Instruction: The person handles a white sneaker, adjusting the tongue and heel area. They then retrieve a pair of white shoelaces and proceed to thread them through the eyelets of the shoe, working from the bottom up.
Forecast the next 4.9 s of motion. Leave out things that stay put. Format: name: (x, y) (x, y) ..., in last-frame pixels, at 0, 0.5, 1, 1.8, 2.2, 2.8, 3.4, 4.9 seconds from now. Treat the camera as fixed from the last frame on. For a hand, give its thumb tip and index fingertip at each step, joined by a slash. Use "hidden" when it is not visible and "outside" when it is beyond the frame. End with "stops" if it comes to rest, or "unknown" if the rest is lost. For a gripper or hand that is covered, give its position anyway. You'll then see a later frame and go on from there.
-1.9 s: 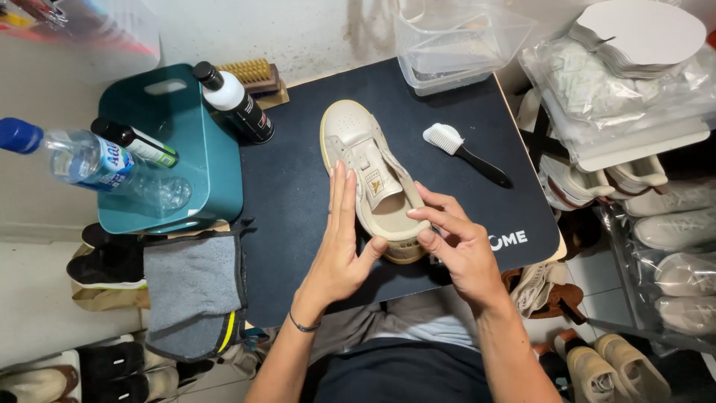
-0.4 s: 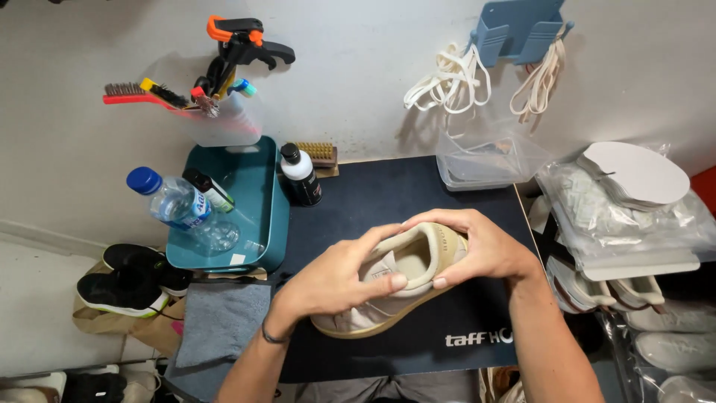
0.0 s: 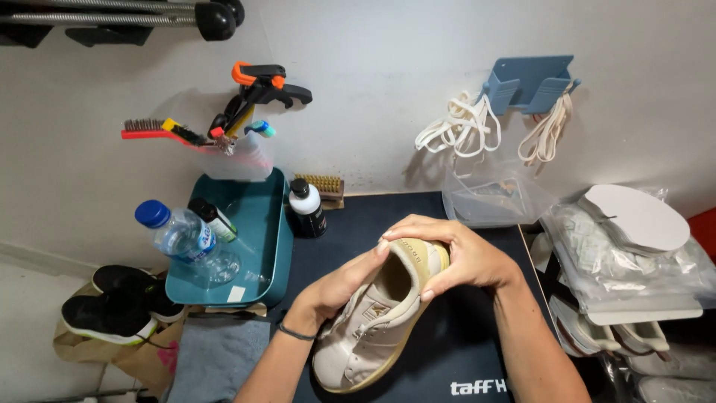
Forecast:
white sneaker with tan sole: (378, 313) (377, 282) (382, 276) (390, 270) (392, 268) (393, 271) (391, 269) (373, 275)
left hand: (388, 244)/(421, 249) (364, 233)/(388, 231) (368, 246)/(371, 244) (388, 261)/(375, 210) (391, 263)/(379, 210) (392, 263)/(379, 212) (390, 262)/(378, 212) (350, 229)/(391, 223)
right hand: (422, 299)/(383, 239) (415, 245)/(390, 213) (410, 243)/(380, 223) (425, 234)/(397, 219) (427, 233)/(395, 220) (425, 235)/(404, 228) (426, 239)/(400, 245) (409, 253)/(391, 254)

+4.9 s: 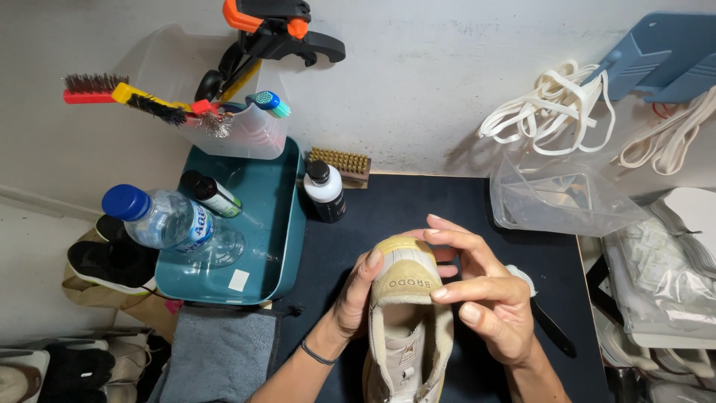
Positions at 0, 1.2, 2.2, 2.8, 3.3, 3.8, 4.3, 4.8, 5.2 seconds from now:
left hand: (381, 252)/(432, 238) (391, 274)/(431, 240) (383, 259)/(431, 237) (383, 259)/(429, 237) (390, 259)/(425, 231) (390, 256)/(422, 230) (397, 259)/(427, 234) (400, 246)/(422, 240) (390, 239)/(412, 230)
right hand: (465, 308)/(437, 303) (441, 320)/(417, 269) (428, 301)/(431, 272) (423, 300)/(449, 273) (435, 289)/(453, 278) (446, 287)/(451, 274) (441, 293)/(422, 284) (429, 283)/(428, 267) (427, 243)/(413, 235)

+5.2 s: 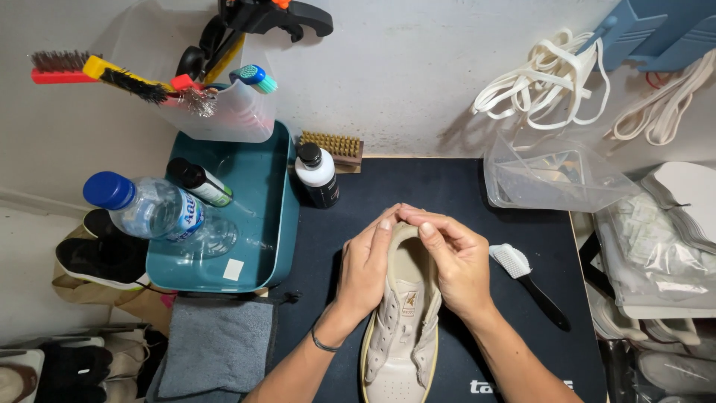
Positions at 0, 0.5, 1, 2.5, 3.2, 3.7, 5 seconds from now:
white sneaker with tan sole: (402, 313) (403, 312) (404, 333) outside outside (393, 346) (459, 281)
white brush with black handle: (528, 285) (528, 285) (528, 285) (299, 1) (223, 50) stops
left hand: (384, 221)/(405, 212) (392, 220)/(411, 211) (396, 225)/(415, 218) (230, 268)/(229, 252) (272, 287)/(275, 268) (391, 284)/(375, 237) (477, 325)/(481, 293)
right hand: (421, 223)/(407, 216) (441, 215)/(416, 220) (448, 242)/(466, 267) (262, 1)/outside (377, 78)/(368, 153) (437, 270)/(422, 231) (431, 317)/(492, 243)

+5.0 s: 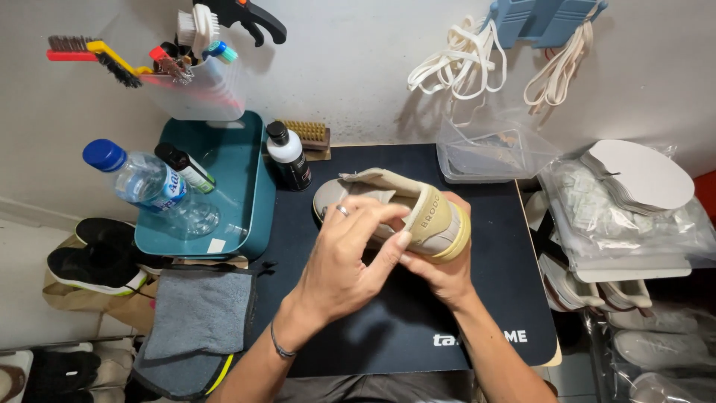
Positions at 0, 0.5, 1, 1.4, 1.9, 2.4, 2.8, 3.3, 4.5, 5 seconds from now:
white sneaker with tan sole: (397, 213) (391, 226) (389, 232) (385, 237) (388, 238) (391, 236) (389, 237) (400, 234) (410, 231) (407, 231)
left hand: (406, 238)/(409, 212) (405, 264)/(396, 250) (417, 271)/(387, 265) (426, 271)/(389, 271) (423, 266)/(383, 266) (423, 265)/(388, 258) (425, 270)/(391, 263) (396, 220)/(400, 220) (419, 267)/(437, 224) (422, 259)/(436, 224)
right hand: (386, 259)/(433, 194) (380, 278)/(432, 209) (383, 278)/(429, 220) (386, 279)/(420, 229) (389, 280)/(421, 229) (390, 280)/(422, 227) (389, 275)/(424, 227) (380, 285)/(425, 216) (396, 274)/(433, 210) (396, 270)/(434, 208)

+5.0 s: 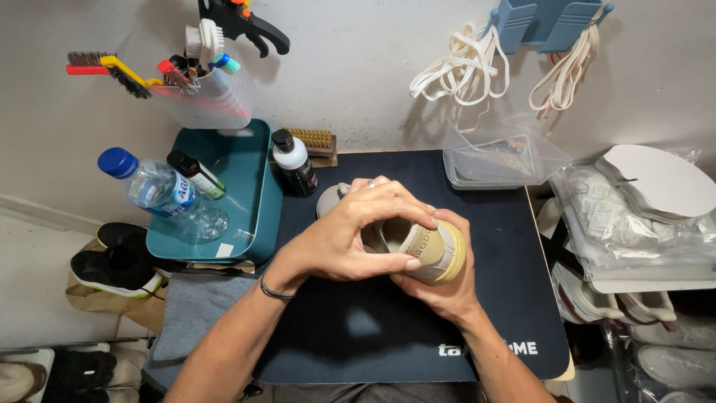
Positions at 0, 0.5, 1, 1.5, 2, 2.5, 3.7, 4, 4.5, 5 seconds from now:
white sneaker with tan sole: (405, 237) (404, 235) (403, 236) (402, 235) (405, 239) (409, 221) (382, 239) (389, 254) (395, 256) (375, 255)
left hand: (417, 265)/(432, 231) (414, 258)/(420, 231) (410, 251)/(418, 234) (420, 245)/(427, 226) (435, 243)/(438, 230) (415, 256)/(414, 173) (347, 288)/(322, 213) (355, 304)/(332, 236) (341, 277)/(307, 250) (346, 249)/(346, 220)
right hand: (396, 276)/(435, 215) (394, 276)/(433, 214) (393, 278)/(433, 215) (391, 281)/(437, 211) (390, 282)/(435, 216) (422, 251)/(425, 206) (450, 215)/(455, 198) (468, 212)/(463, 205) (458, 233)/(457, 223) (398, 270)/(405, 256)

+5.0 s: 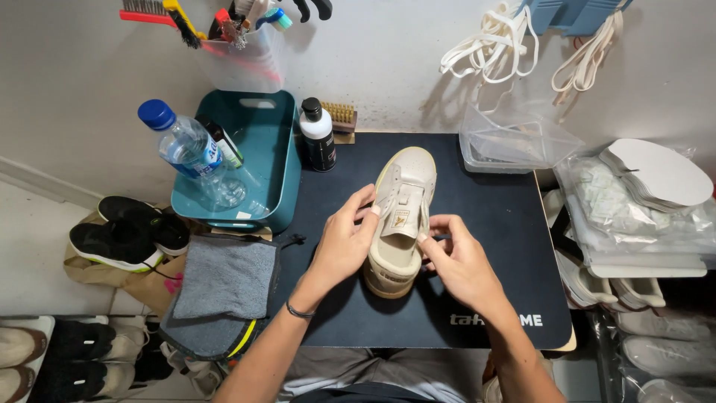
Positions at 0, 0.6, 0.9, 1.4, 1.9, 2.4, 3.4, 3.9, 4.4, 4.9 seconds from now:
left hand: (375, 211)/(372, 187) (374, 226)/(376, 198) (380, 220)/(385, 189) (390, 213)/(392, 186) (395, 209)/(399, 206) (383, 209)/(387, 206) (394, 209)/(391, 213) (370, 203)/(369, 222) (388, 236)/(371, 251) (426, 266)/(410, 271)
right hand: (422, 236)/(426, 226) (410, 210)/(414, 209) (403, 215)/(407, 206) (448, 213)/(443, 196) (423, 208)/(426, 207) (429, 205)/(426, 204) (426, 198)/(420, 203) (471, 214)/(457, 235) (470, 240)/(464, 256) (452, 248)/(445, 269)

